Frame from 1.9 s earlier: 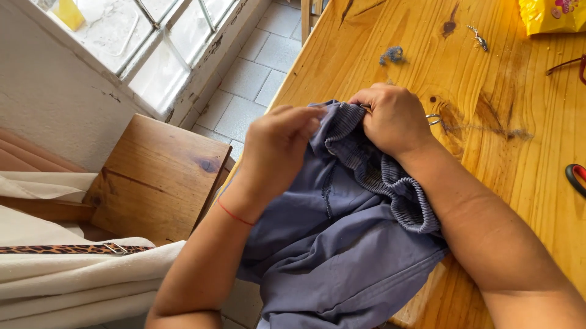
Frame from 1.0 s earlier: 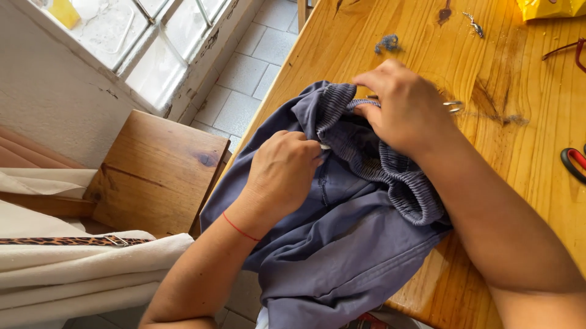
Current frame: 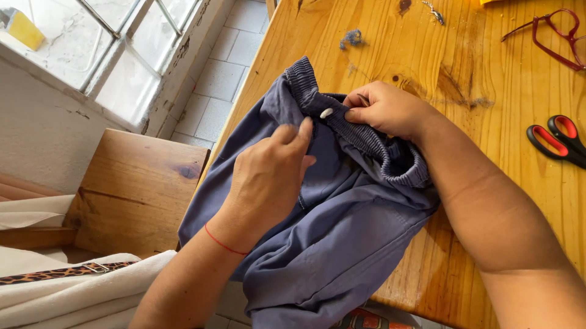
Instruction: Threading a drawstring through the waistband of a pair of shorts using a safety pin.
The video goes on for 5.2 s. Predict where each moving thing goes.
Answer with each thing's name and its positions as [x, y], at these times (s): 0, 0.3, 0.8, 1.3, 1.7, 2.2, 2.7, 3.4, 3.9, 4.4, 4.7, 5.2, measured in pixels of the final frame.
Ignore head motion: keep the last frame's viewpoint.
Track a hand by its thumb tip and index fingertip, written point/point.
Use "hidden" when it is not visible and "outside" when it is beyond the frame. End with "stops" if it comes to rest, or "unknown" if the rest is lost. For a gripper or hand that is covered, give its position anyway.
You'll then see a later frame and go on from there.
blue shorts with elastic waistband: [316, 201] [314, 216] [318, 206] [321, 203] [329, 209] [328, 236] [339, 223] [333, 217] [327, 206] [323, 206] stops
small silver scissors: [415, 106] [445, 112] [504, 126] [493, 132] [483, 138] [470, 146] [506, 163] [481, 173] [575, 173] outside outside [505, 190]
small wad of blue thread: hidden hidden hidden hidden hidden hidden hidden [407, 219] [419, 212] [434, 203] [434, 194] [435, 178]
left hand: [315, 162]/[309, 148] [347, 195]/[345, 208] [333, 160]/[320, 171] [339, 158]/[343, 144] [372, 159]/[368, 167] [385, 180]/[386, 183] [381, 146]/[378, 156] [393, 163]/[418, 119] [358, 149]/[368, 144] [353, 155]/[393, 137] [355, 155]/[393, 137] [354, 154]/[390, 131]
right hand: [345, 125]/[343, 131] [346, 116]/[342, 118] [402, 202]/[394, 166] [416, 132]/[409, 129] [406, 138]/[403, 122] [415, 182]/[401, 192] [415, 185]/[417, 169] [422, 213]/[426, 219] [447, 178]/[470, 167] [457, 201]/[450, 211] [453, 174]/[468, 170] [458, 201]/[445, 211]

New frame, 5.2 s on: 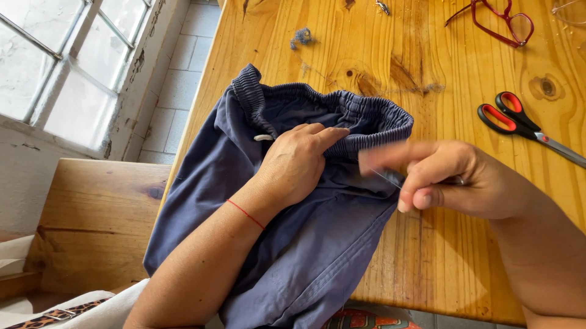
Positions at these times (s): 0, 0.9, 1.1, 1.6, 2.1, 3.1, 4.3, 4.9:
blue shorts with elastic waistband: [288, 215] [288, 213] [290, 212] [287, 213] [287, 215] [288, 223] [288, 235] [265, 199]
small silver scissors: [453, 181] [544, 149] [430, 173] [518, 134] [544, 141] [426, 167] [495, 134] [517, 137]
small wad of blue thread: [389, 176] [415, 157] [415, 136] [413, 100] [422, 140] [398, 165] [397, 107] [412, 107]
left hand: [315, 158]/[347, 130] [313, 155]/[344, 129] [315, 154]/[349, 126] [312, 159]/[342, 137] [319, 166]/[325, 171] [347, 181]/[351, 159] [345, 196]/[350, 194] [351, 203]/[353, 204]
right hand: [412, 198]/[403, 208] [410, 172]/[428, 177] [418, 167]/[406, 133] [419, 138]/[405, 104] [413, 153]/[423, 148] [397, 179]/[423, 173] [401, 143]/[395, 112] [412, 126]/[422, 116]

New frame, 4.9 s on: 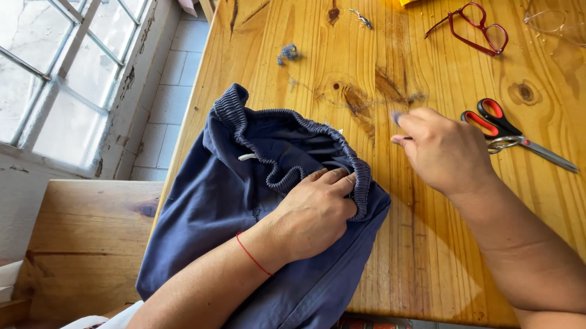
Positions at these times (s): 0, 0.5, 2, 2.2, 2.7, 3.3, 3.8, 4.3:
blue shorts with elastic waistband: [256, 215] [258, 217] [287, 218] [287, 219] [279, 227] [279, 231] [279, 237] [274, 229]
small silver scissors: [496, 144] [509, 142] hidden hidden [410, 186] [383, 169] [354, 152] [364, 152]
small wad of blue thread: [396, 118] [407, 103] [335, 89] [321, 65] stops
left hand: [342, 215]/[344, 215] [350, 208]/[345, 219] [323, 82]/[318, 94] [297, 61]/[311, 23] [339, 158]/[326, 163] [329, 174]/[326, 151] [317, 183]/[324, 161] [317, 186]/[328, 155]
right hand: [397, 136]/[406, 127] [401, 130]/[413, 115] [374, 162]/[389, 138] [369, 164]/[380, 124] [339, 204]/[332, 186] [330, 129]/[330, 111] [305, 124]/[313, 124] [312, 121]/[320, 126]

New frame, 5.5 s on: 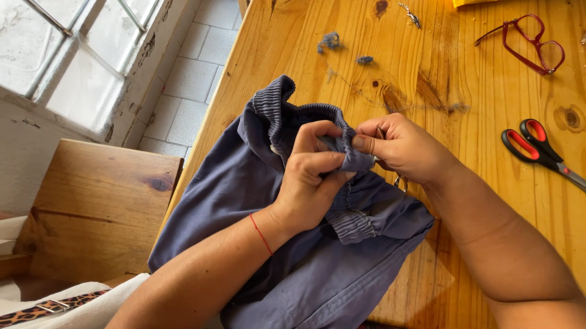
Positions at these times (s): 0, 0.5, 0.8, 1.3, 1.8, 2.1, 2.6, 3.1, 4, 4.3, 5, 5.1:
blue shorts with elastic waistband: [302, 238] [302, 230] stops
small silver scissors: [399, 178] [446, 137] [404, 167] [429, 144] [394, 150] [373, 153] [467, 159] [463, 164] [458, 161] [362, 152] [365, 153] [367, 152]
left hand: [353, 169]/[362, 159] [352, 171]/[358, 158] [352, 173]/[355, 166] [351, 173]/[359, 163] [349, 168]/[352, 156] [346, 164]/[351, 152] [347, 165]/[351, 157] [348, 167]/[350, 161] [349, 166]/[352, 158] [350, 167]/[349, 154] stops
right hand: [352, 142]/[350, 151] [388, 135]/[384, 130] [364, 162]/[363, 150] [376, 153]/[368, 153] [419, 148]/[400, 96] [381, 157]/[368, 131] [366, 155]/[382, 164] [362, 159]/[386, 167] [361, 160]/[382, 168] [359, 154]/[370, 166] [359, 157]/[375, 171] [360, 157]/[378, 172]

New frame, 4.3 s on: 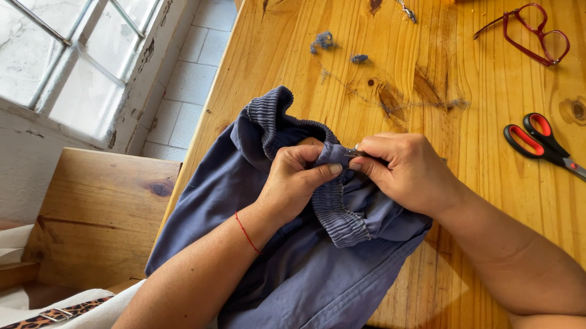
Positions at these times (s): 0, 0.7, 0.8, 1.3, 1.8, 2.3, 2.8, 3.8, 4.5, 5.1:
blue shorts with elastic waistband: [298, 230] [297, 230] [297, 230] [298, 230] [297, 229] [297, 230] [298, 230] [300, 232] [303, 248] [301, 236]
small silver scissors: [355, 154] [359, 154] [360, 153] [358, 154] [355, 155] [354, 156] [440, 158] [382, 157] [396, 150] [408, 144]
left hand: [344, 168]/[343, 155] [345, 169]/[344, 155] [344, 168]/[343, 154] [344, 168]/[342, 155] [346, 169]/[345, 158] [343, 168]/[341, 161] [345, 164]/[342, 160] [346, 170]/[350, 159] [355, 178]/[350, 177] [332, 175]/[344, 155]
right hand: [352, 155]/[364, 167] [352, 159]/[369, 173] [353, 158]/[372, 173] [356, 156]/[372, 169] [356, 156]/[366, 168] [352, 159]/[361, 171] [346, 166]/[354, 167] [356, 147]/[366, 151] [385, 142]/[380, 114] [379, 123]/[382, 131]

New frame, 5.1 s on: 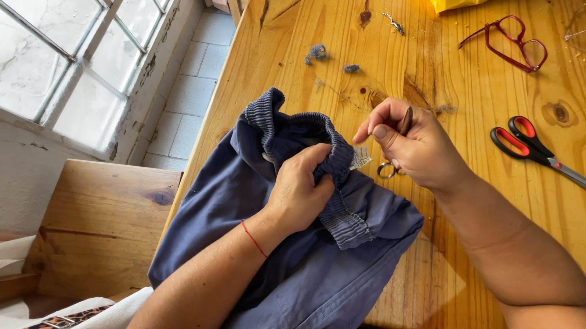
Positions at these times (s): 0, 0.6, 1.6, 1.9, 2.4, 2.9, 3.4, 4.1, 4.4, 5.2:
small silver scissors: [396, 146] [385, 151] [351, 167] [350, 164] [348, 163] [345, 164] [380, 142] [376, 152] [411, 122] [382, 149]
left hand: [326, 178]/[337, 159] [328, 171]/[334, 168] [328, 158]/[328, 170] [328, 157]/[331, 169] [330, 156]/[334, 166] [329, 156]/[330, 167] [328, 156]/[331, 163] [330, 155]/[336, 162] [326, 163]/[334, 164] [338, 169]/[342, 144]
right hand: [368, 127]/[371, 134] [356, 142]/[354, 149] [355, 172]/[359, 171] [349, 170]/[358, 171] [347, 170]/[357, 171] [343, 165]/[343, 170] [348, 159]/[350, 142] [361, 140]/[360, 146] [384, 113]/[385, 119] [350, 152]/[347, 145]

